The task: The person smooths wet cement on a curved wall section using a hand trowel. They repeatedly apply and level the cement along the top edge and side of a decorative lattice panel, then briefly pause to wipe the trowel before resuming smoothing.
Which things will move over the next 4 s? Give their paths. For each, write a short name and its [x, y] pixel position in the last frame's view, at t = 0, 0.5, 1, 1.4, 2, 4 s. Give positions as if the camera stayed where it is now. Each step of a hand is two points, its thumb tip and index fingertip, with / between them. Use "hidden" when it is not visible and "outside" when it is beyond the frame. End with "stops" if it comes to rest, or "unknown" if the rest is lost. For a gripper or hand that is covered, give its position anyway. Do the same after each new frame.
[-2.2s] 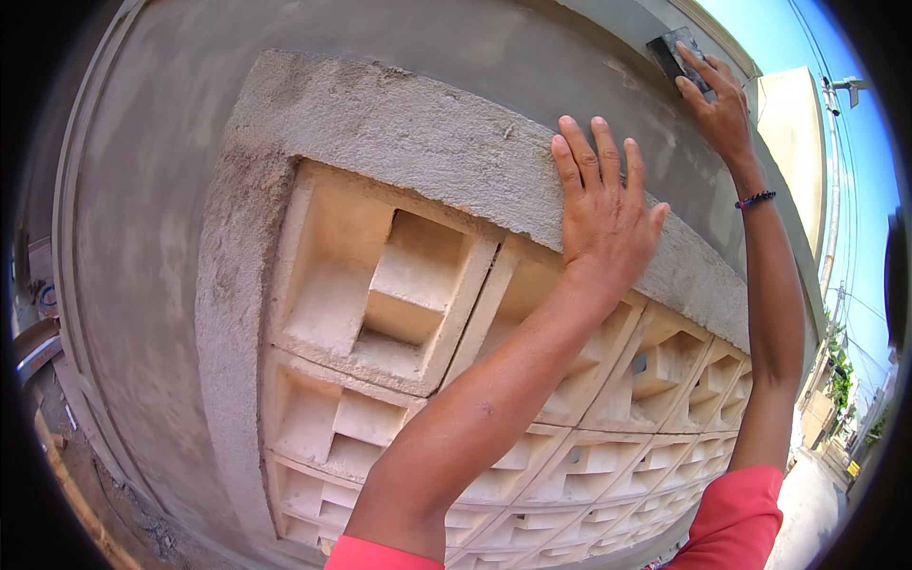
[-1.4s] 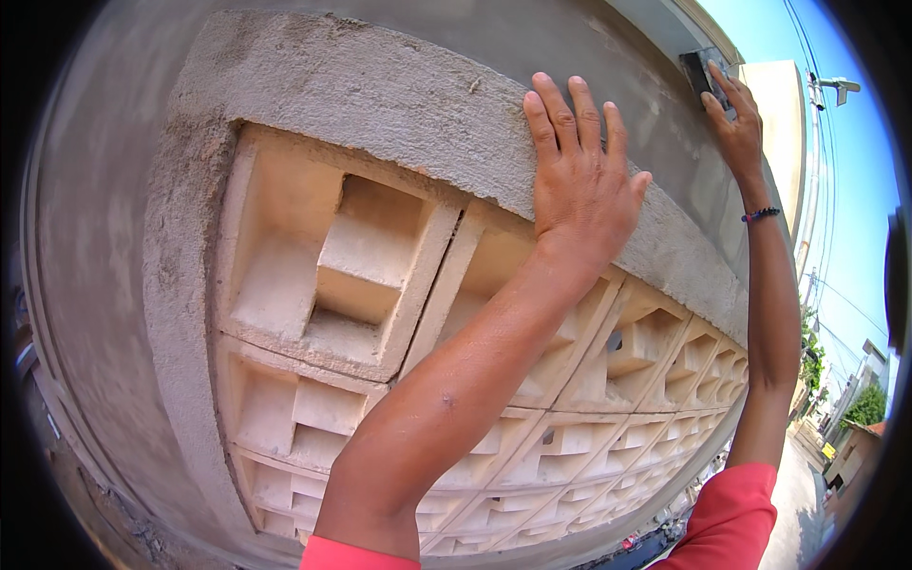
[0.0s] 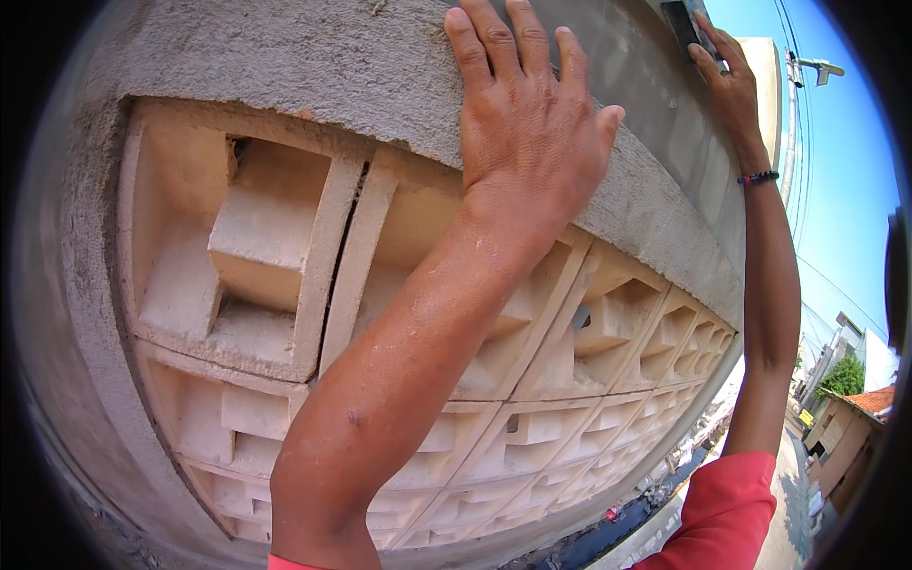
dark rectangular smoothing pad (hand trowel): [687, 26] [753, 115] [735, 76] [737, 84] [763, 141] [746, 136]
left hand: [601, 94]/[556, 24] [620, 107]/[576, 27] unknown
right hand: [695, 46]/[702, 15] [748, 116]/[755, 98] [735, 90]/[744, 72] [737, 97]/[746, 78] [760, 146]/[769, 136] [752, 149]/[762, 131]

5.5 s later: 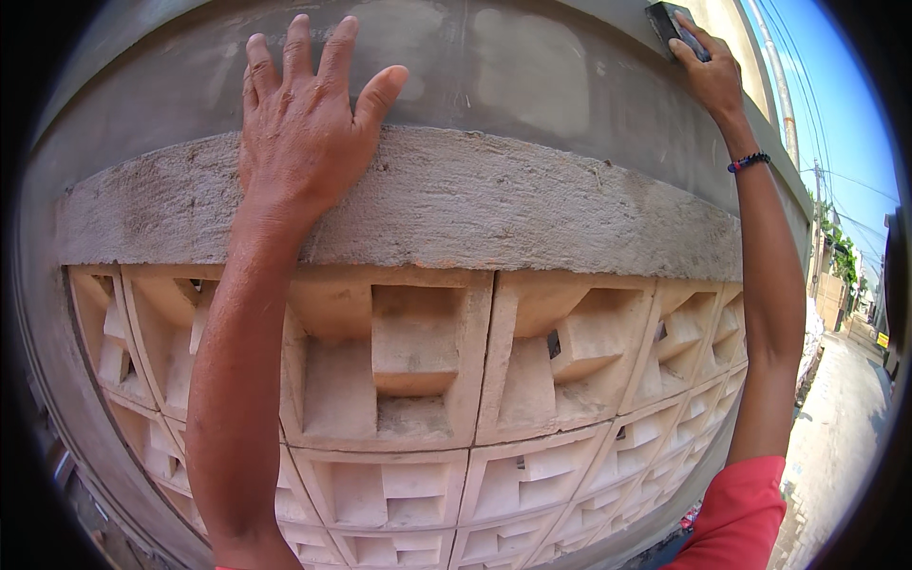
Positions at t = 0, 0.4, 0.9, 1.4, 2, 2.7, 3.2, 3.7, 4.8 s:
dark rectangular smoothing pad (hand trowel): [674, 28] [678, 31] [684, 34] [714, 65] [737, 89] [759, 115] [738, 103] [711, 97] hidden
right hand: [677, 39]/[681, 16] outside [675, 35]/[688, 20] [713, 64]/[720, 49] [703, 51]/[710, 35] [750, 116]/[757, 99] [730, 104]/[738, 83] [719, 98]/[728, 76] [628, 28]/outside

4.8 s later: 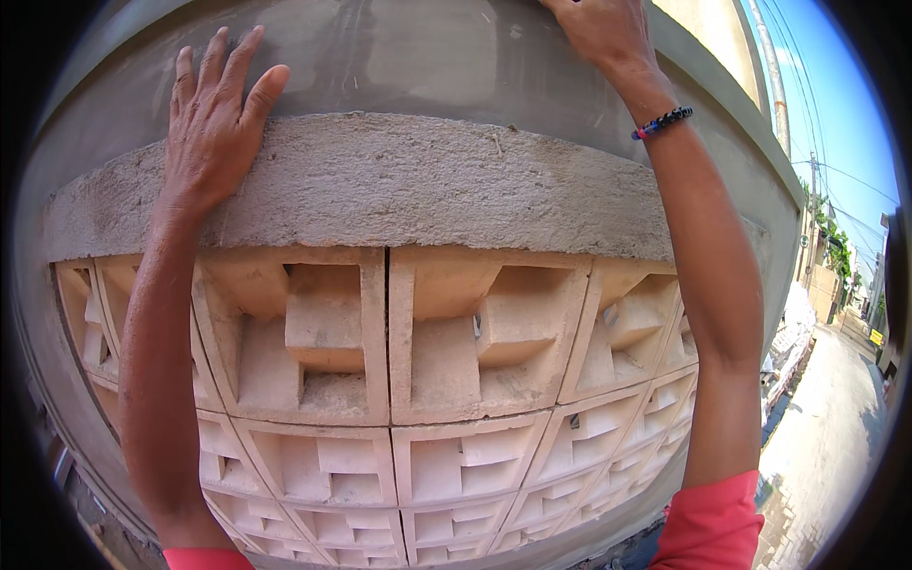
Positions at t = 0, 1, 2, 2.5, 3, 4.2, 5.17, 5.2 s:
dark rectangular smoothing pad (hand trowel): hidden outside outside outside [130, 13] [165, 5] [140, 29] [157, 17]
left hand: [285, 85]/[258, 30] [86, 157]/[70, 145] [88, 150]/[75, 138] [94, 150]/[82, 135] [90, 152]/[79, 139] [90, 154]/[78, 143] [91, 164]/[80, 145] [91, 164]/[81, 145]
right hand: outside [148, 5]/outside unknown

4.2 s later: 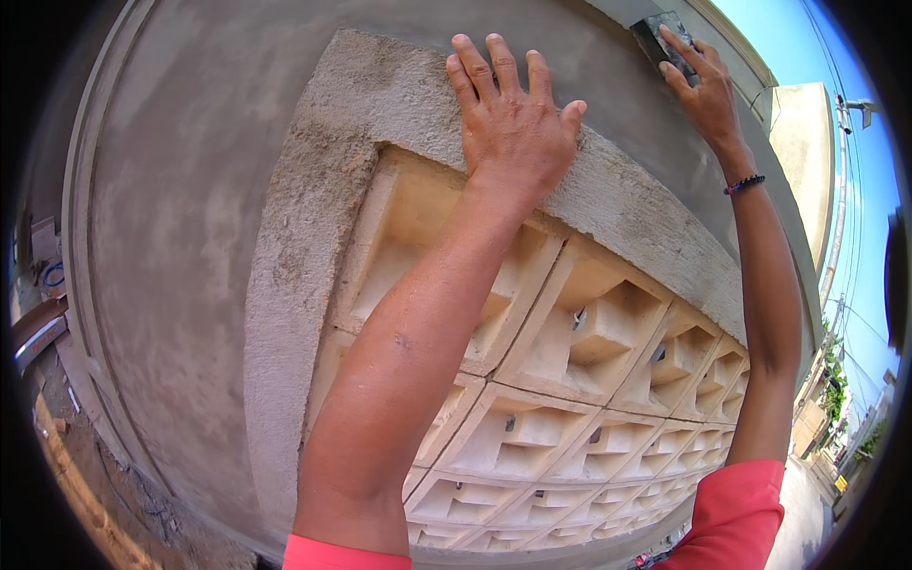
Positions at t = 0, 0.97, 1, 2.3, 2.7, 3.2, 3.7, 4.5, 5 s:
dark rectangular smoothing pad (hand trowel): [665, 46] [656, 47] [674, 63] [766, 158] [780, 183] [794, 212] [804, 237] [809, 244] [801, 222]
left hand: [578, 103]/[534, 51] [560, 107]/[521, 52] [561, 109]/[522, 52] [567, 106]/[532, 50] [711, 236]/[702, 182] unknown
right hand: [679, 62]/[681, 30] [668, 65]/[682, 41] [683, 79]/[696, 55] [774, 182]/[785, 170] [783, 198]/[791, 183] [790, 212]/[799, 196] [800, 240]/[807, 224] [801, 244]/[810, 227] [795, 227]/[806, 210]

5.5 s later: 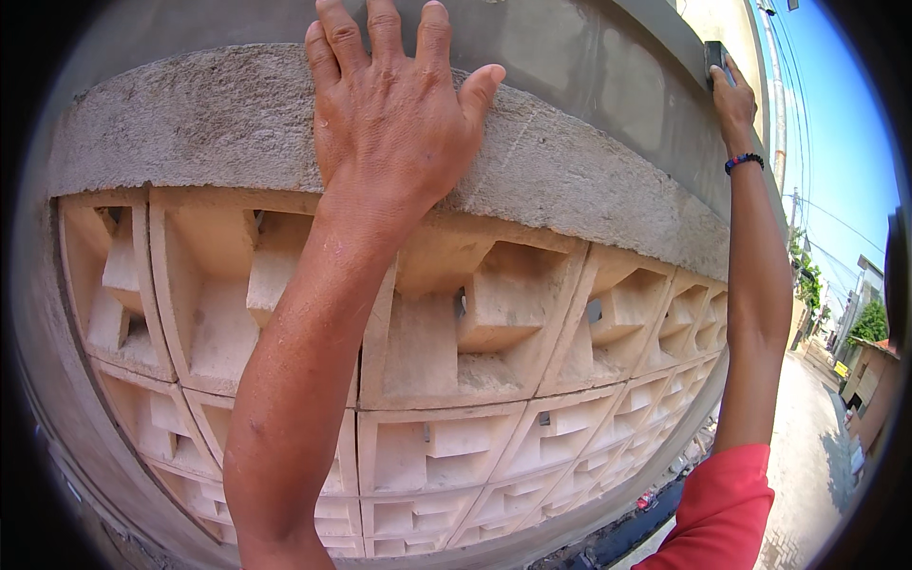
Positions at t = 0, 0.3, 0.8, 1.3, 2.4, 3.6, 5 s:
dark rectangular smoothing pad (hand trowel): [718, 63] [709, 45] hidden hidden [768, 284] outside outside
left hand: [483, 65]/outside [477, 64]/outside [428, 69]/outside [381, 53]/outside [337, 53]/outside unknown
right hand: [705, 59]/[717, 45] [703, 50]/[716, 39] [725, 94]/[736, 82] [715, 86]/[725, 67] [772, 294]/[775, 287] outside outside

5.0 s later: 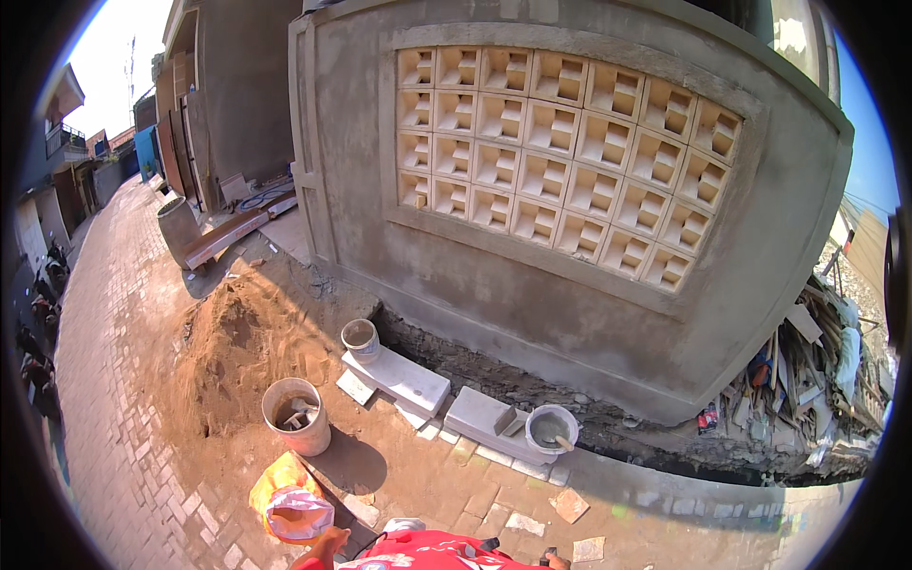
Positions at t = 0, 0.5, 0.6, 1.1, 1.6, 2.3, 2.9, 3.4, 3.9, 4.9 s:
dark rectangular smoothing pad (hand trowel): [550, 557] [531, 526] [524, 522] [501, 514] [496, 506] [429, 374] [420, 337] [391, 304] [391, 289] [389, 296]
left hand: [349, 528]/[347, 536] [334, 520]/[335, 524] [332, 539]/[332, 543] [327, 547]/[328, 552] [317, 533]/[320, 538] [308, 518]/[312, 523] [312, 480]/[314, 486] [356, 332]/[359, 333] [375, 292]/[378, 296] [379, 304]/[379, 307]
right hand: [542, 550]/[547, 553] [525, 522]/[529, 522] [515, 520]/[524, 520] [493, 513]/[504, 510] [489, 500]/[500, 498] [447, 365]/[426, 371] [416, 349]/[428, 330] [384, 316]/[400, 298] [384, 303]/[399, 284] [383, 313]/[395, 290]

